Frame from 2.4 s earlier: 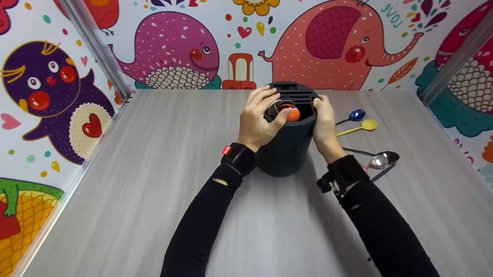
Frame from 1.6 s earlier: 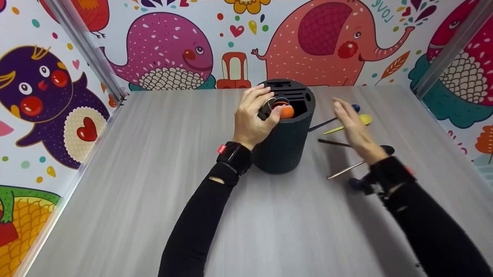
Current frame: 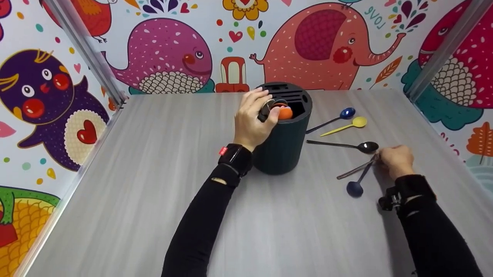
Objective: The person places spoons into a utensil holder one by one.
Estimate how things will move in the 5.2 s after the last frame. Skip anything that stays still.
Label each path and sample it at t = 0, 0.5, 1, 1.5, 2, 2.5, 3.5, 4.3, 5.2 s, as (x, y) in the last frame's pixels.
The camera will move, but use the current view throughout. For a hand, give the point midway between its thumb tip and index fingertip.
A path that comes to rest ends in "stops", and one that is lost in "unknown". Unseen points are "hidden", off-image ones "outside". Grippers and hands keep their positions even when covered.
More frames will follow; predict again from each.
silver metal spoon: (364, 165) (376, 168) (372, 161) (366, 138) (357, 103) (339, 86) hidden hidden hidden
right hand: (380, 158) (393, 139) (392, 126) (377, 102) (368, 59) (361, 30) (307, 76) (295, 92) (296, 91)

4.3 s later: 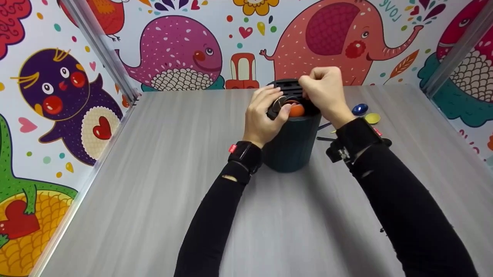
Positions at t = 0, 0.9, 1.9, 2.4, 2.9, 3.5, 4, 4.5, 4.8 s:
long black spoon: (327, 139) (327, 139) (327, 139) (327, 139) (327, 139) (352, 141) (352, 143) (357, 132) (366, 129)
right hand: (306, 88) (307, 87) (327, 97) (357, 111) (369, 133) (375, 147) (378, 149) (380, 130) (390, 117)

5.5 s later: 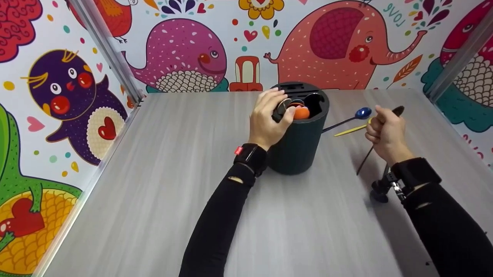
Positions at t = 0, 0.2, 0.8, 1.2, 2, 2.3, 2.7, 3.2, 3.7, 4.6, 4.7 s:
long black spoon: (375, 144) (371, 143) (359, 123) (354, 104) (356, 68) (348, 73) (335, 87) (325, 89) (316, 93) (322, 87) (320, 88)
right hand: (379, 119) (369, 119) (360, 99) (358, 75) (363, 41) (355, 50) (337, 65) (318, 77) (311, 76) (307, 83) (307, 85)

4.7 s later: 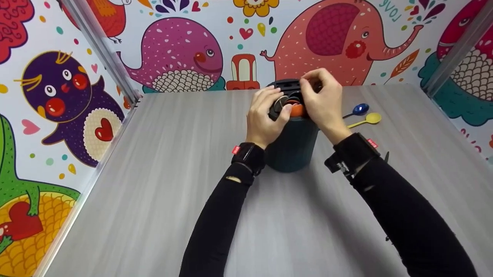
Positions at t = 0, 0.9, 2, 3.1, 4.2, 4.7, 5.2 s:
matte navy spoon: (387, 157) (387, 157) (387, 157) (379, 180) (376, 164) (371, 155) (374, 143)
right hand: (303, 82) (342, 80) (367, 122) (366, 196) (348, 166) (350, 161) (362, 137)

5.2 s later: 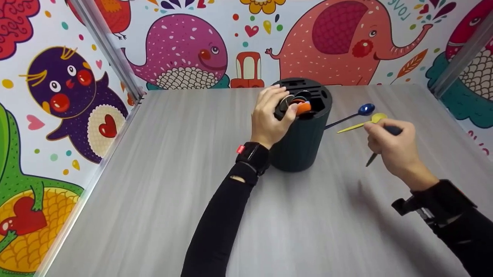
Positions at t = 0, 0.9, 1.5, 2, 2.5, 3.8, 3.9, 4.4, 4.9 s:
matte navy spoon: (382, 145) (371, 93) (350, 69) (331, 75) (321, 84) (313, 88) (313, 88) hidden hidden
right hand: (369, 138) (381, 74) (349, 50) (322, 66) (310, 75) (306, 79) (306, 79) (314, 71) (349, 67)

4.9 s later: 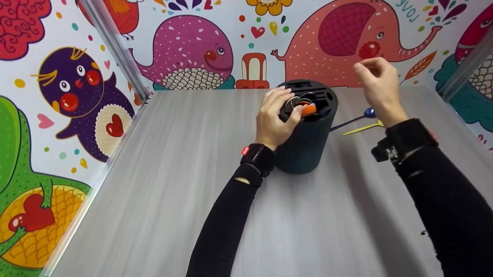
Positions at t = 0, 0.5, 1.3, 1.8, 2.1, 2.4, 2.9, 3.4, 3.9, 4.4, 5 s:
yellow plastic spoon: (368, 127) (368, 127) (367, 127) (367, 121) (365, 129) (367, 124) (369, 116) (374, 112) (378, 106) hidden hidden
right hand: (355, 69) (384, 89) (374, 119) (369, 134) (370, 137) (371, 130) (382, 117) (383, 97) (373, 76) (371, 55) (367, 40)

